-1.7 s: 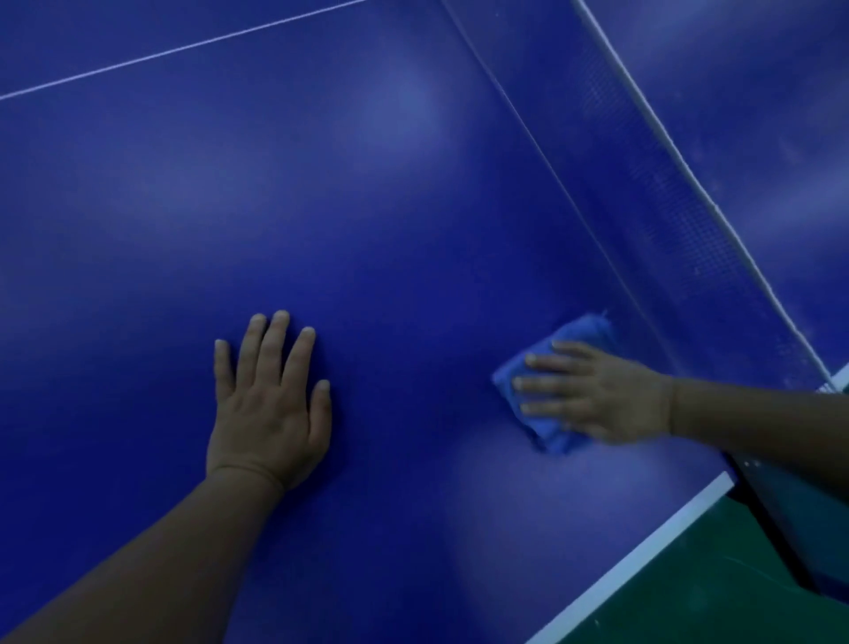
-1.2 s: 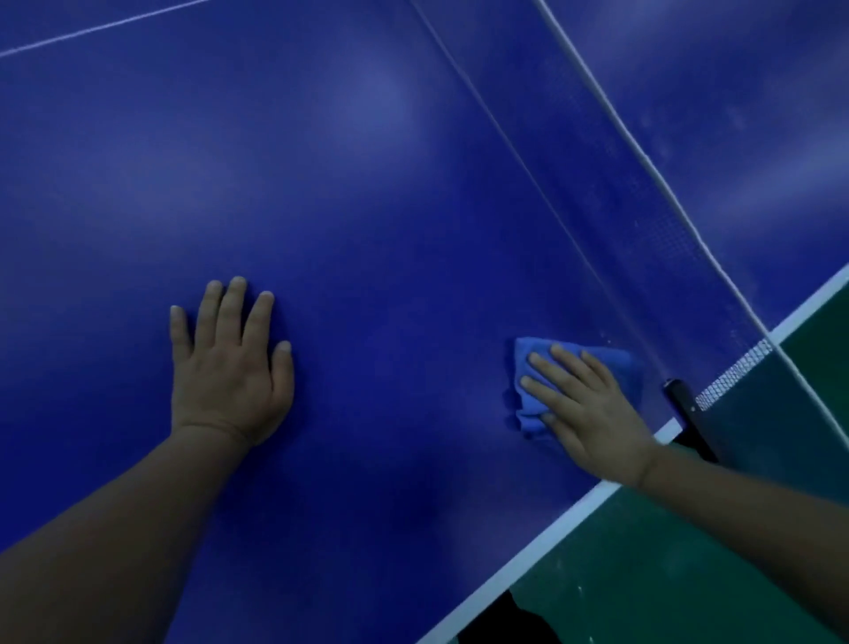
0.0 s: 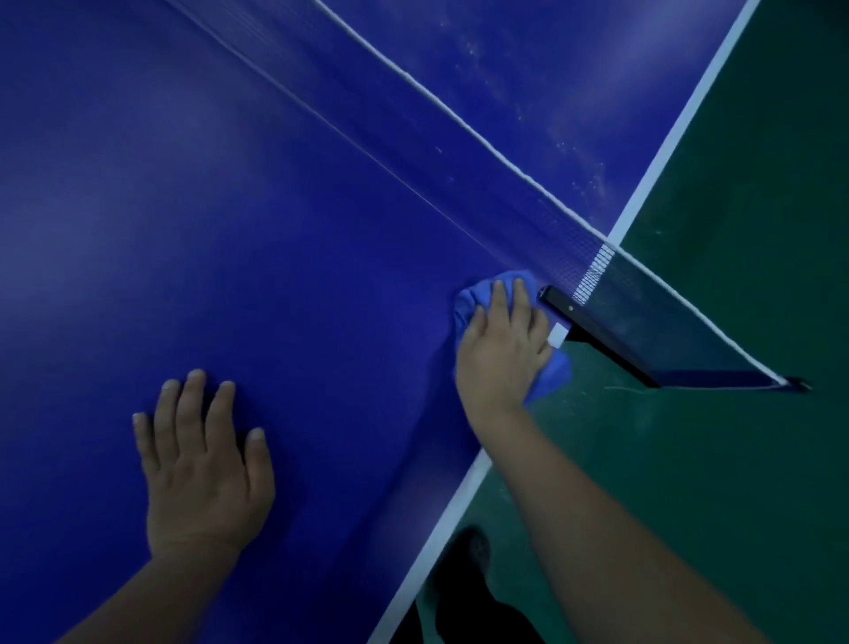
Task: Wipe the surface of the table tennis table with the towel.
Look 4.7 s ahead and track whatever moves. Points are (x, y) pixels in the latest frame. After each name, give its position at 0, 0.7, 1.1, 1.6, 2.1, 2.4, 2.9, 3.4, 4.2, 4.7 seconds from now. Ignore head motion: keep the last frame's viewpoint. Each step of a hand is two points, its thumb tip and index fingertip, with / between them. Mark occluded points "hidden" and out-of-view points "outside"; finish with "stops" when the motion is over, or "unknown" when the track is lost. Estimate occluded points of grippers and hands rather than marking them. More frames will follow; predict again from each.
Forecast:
blue towel: (508, 332) (553, 361) (511, 307) (400, 435) (476, 405) (314, 307) (545, 363) (717, 487) outside (648, 50)
left hand: (253, 431)/(219, 390) (254, 429)/(220, 386) (257, 429)/(223, 384) (132, 596)/(120, 546) (342, 528)/(323, 478) (369, 517)/(340, 470) (380, 515)/(352, 469) (634, 514)/(613, 478) (832, 328)/(781, 307) (721, 224)/(655, 231)
right hand: (479, 313)/(499, 289) (544, 370)/(548, 340) (480, 292)/(485, 266) (385, 460)/(352, 449) (442, 406)/(442, 368) (269, 321)/(263, 278) (526, 346)/(530, 327) (719, 466)/(698, 433) outside/(834, 214) (659, 44)/(627, 29)

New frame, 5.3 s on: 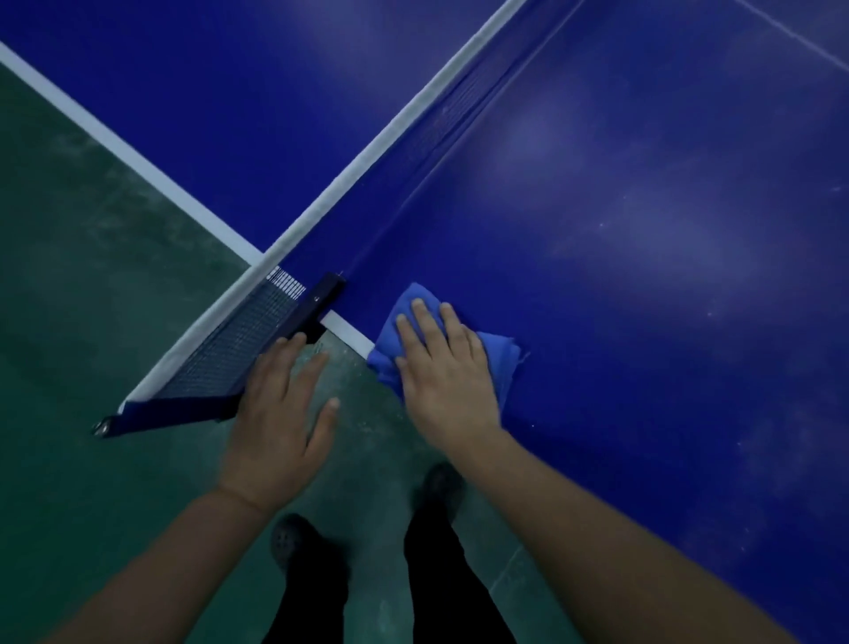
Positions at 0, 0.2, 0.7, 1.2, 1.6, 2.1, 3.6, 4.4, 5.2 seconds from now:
blue towel: (442, 351) (569, 301) (482, 277) (404, 300) (442, 244) (394, 329) (542, 395) (683, 377) (532, 178)
left hand: (330, 397)/(319, 356) (320, 401)/(304, 359) (313, 404)/(292, 363) (307, 395)/(282, 355) (310, 393)/(286, 355) (310, 392)/(285, 356) (407, 357)/(396, 310) (433, 334)/(424, 281) (438, 329)/(428, 282)
right hand: (402, 365)/(404, 323) (545, 280)/(562, 252) (457, 273)/(471, 242) (369, 314)/(363, 273) (405, 246)/(412, 213) (358, 349)/(351, 317) (506, 381)/(531, 344) (657, 343)/(693, 328) (502, 158)/(526, 130)

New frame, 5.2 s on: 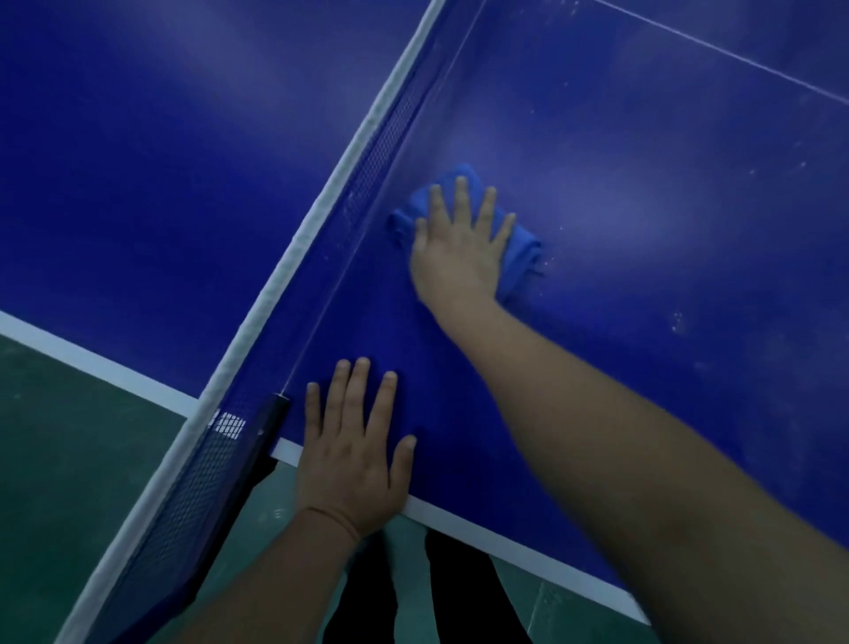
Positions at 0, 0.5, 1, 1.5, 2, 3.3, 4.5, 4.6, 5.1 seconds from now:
blue towel: (464, 232) (649, 294) (655, 338) (636, 375) (659, 392) (514, 337) (573, 148) (609, 148) (681, 178)
left hand: (407, 428)/(384, 373) (406, 433)/(387, 375) (407, 432)/(387, 374) (409, 432)/(386, 374) (410, 433)/(386, 372) (408, 433)/(389, 373) (394, 390)/(364, 346) (397, 392)/(374, 343) (418, 316)/(393, 276)
right hand: (428, 221)/(445, 185) (626, 256)/(660, 241) (624, 312)/(657, 286) (598, 365)/(616, 325) (619, 383)/(638, 341) (472, 354)/(463, 311) (541, 149)/(548, 116) (578, 136)/(596, 108) (651, 151)/(673, 130)

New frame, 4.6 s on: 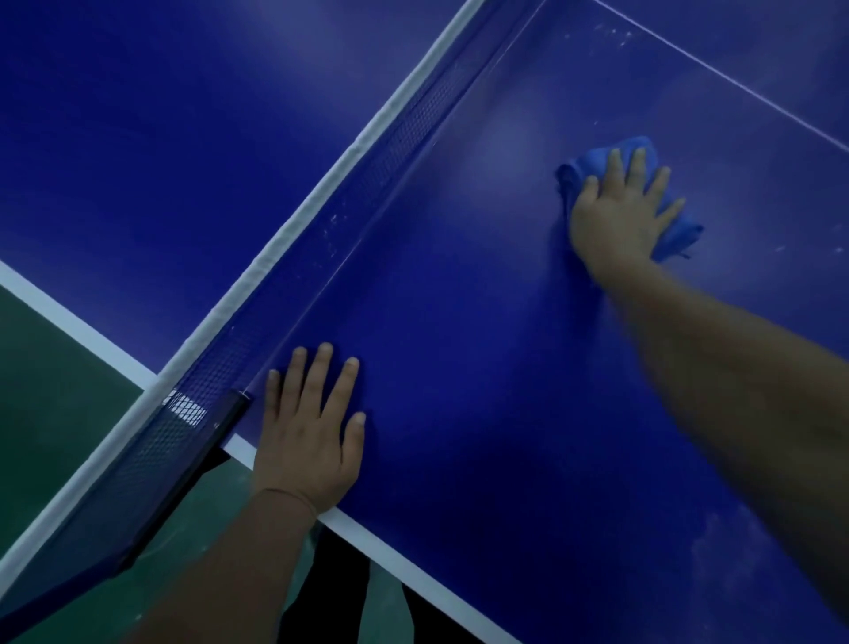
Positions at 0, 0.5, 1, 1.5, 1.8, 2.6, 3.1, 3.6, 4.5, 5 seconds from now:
blue towel: (626, 199) (697, 244) (711, 222) (552, 80) (582, 123) (538, 86) (544, 58) (702, 78) (687, 110) (752, 134)
left hand: (356, 412)/(345, 358) (389, 343)/(375, 296) (479, 241)/(460, 189) (480, 235)/(462, 182) (481, 235)/(460, 181) (505, 180)/(490, 133) (499, 180)/(486, 136) (492, 185)/(486, 143) (494, 188)/(486, 149) (501, 192)/(494, 150)
right hand: (594, 182)/(622, 155) (669, 211)/(701, 191) (672, 212)/(688, 182) (523, 69)/(521, 44) (551, 118)/(549, 93) (505, 86)/(498, 54) (510, 46)/(518, 30) (674, 55)/(700, 38) (660, 100)/(676, 73) (722, 120)/(744, 96)

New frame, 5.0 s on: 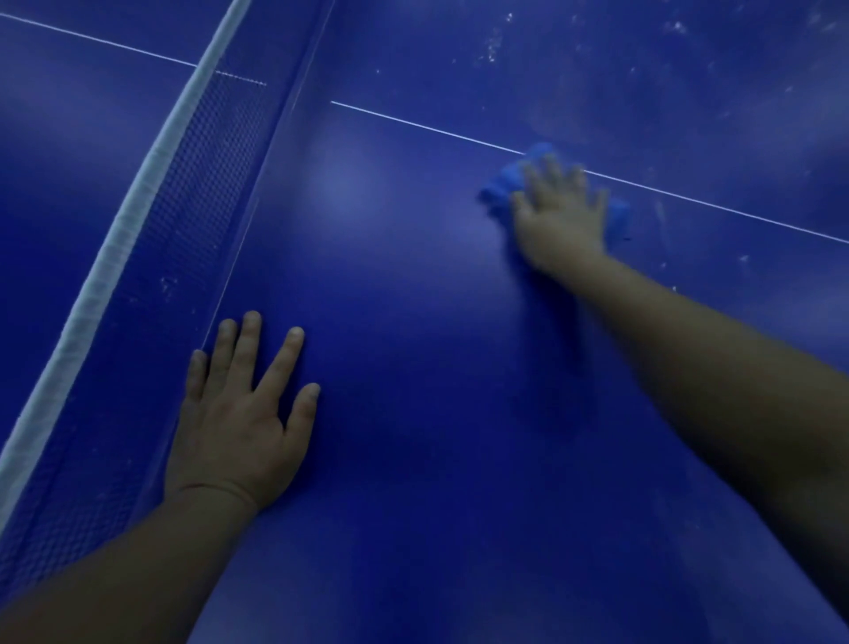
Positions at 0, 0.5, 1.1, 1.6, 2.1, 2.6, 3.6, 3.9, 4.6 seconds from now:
blue towel: (553, 203) (628, 227) (623, 244) (631, 262) (659, 280) (670, 369) outside outside outside
left hand: (308, 385)/(284, 326) (309, 381)/(284, 325) (315, 385)/(288, 325) (316, 386)/(289, 323) (319, 389)/(276, 323) (408, 574)/(384, 484) (417, 597)/(403, 499) stops
right hand: (520, 198)/(530, 166) (593, 226)/(594, 194) (582, 235)/(588, 202) (593, 258)/(595, 219) (623, 276)/(626, 236) (633, 369)/(625, 320) outside outside outside

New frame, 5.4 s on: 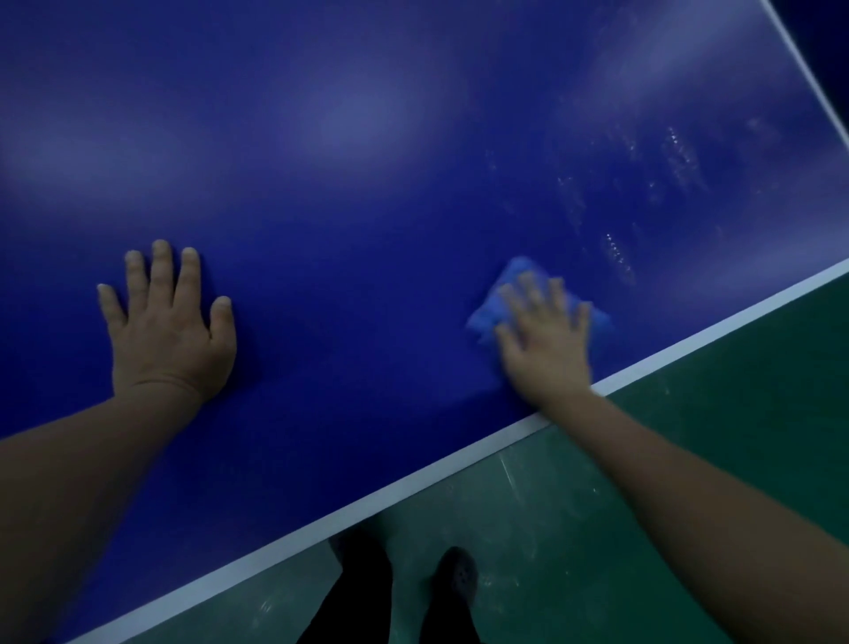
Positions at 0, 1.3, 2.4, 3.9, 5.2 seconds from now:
blue towel: (537, 325) (453, 421) (400, 278) (489, 261) (413, 40)
left hand: (221, 297)/(181, 251) (221, 296)/(180, 250) (218, 297)/(178, 249) (219, 300)/(178, 257) (299, 126)/(240, 93)
right hand: (503, 326)/(507, 285) (447, 402)/(428, 380) (364, 288)/(347, 251) (453, 286)/(434, 249) (366, 26)/outside

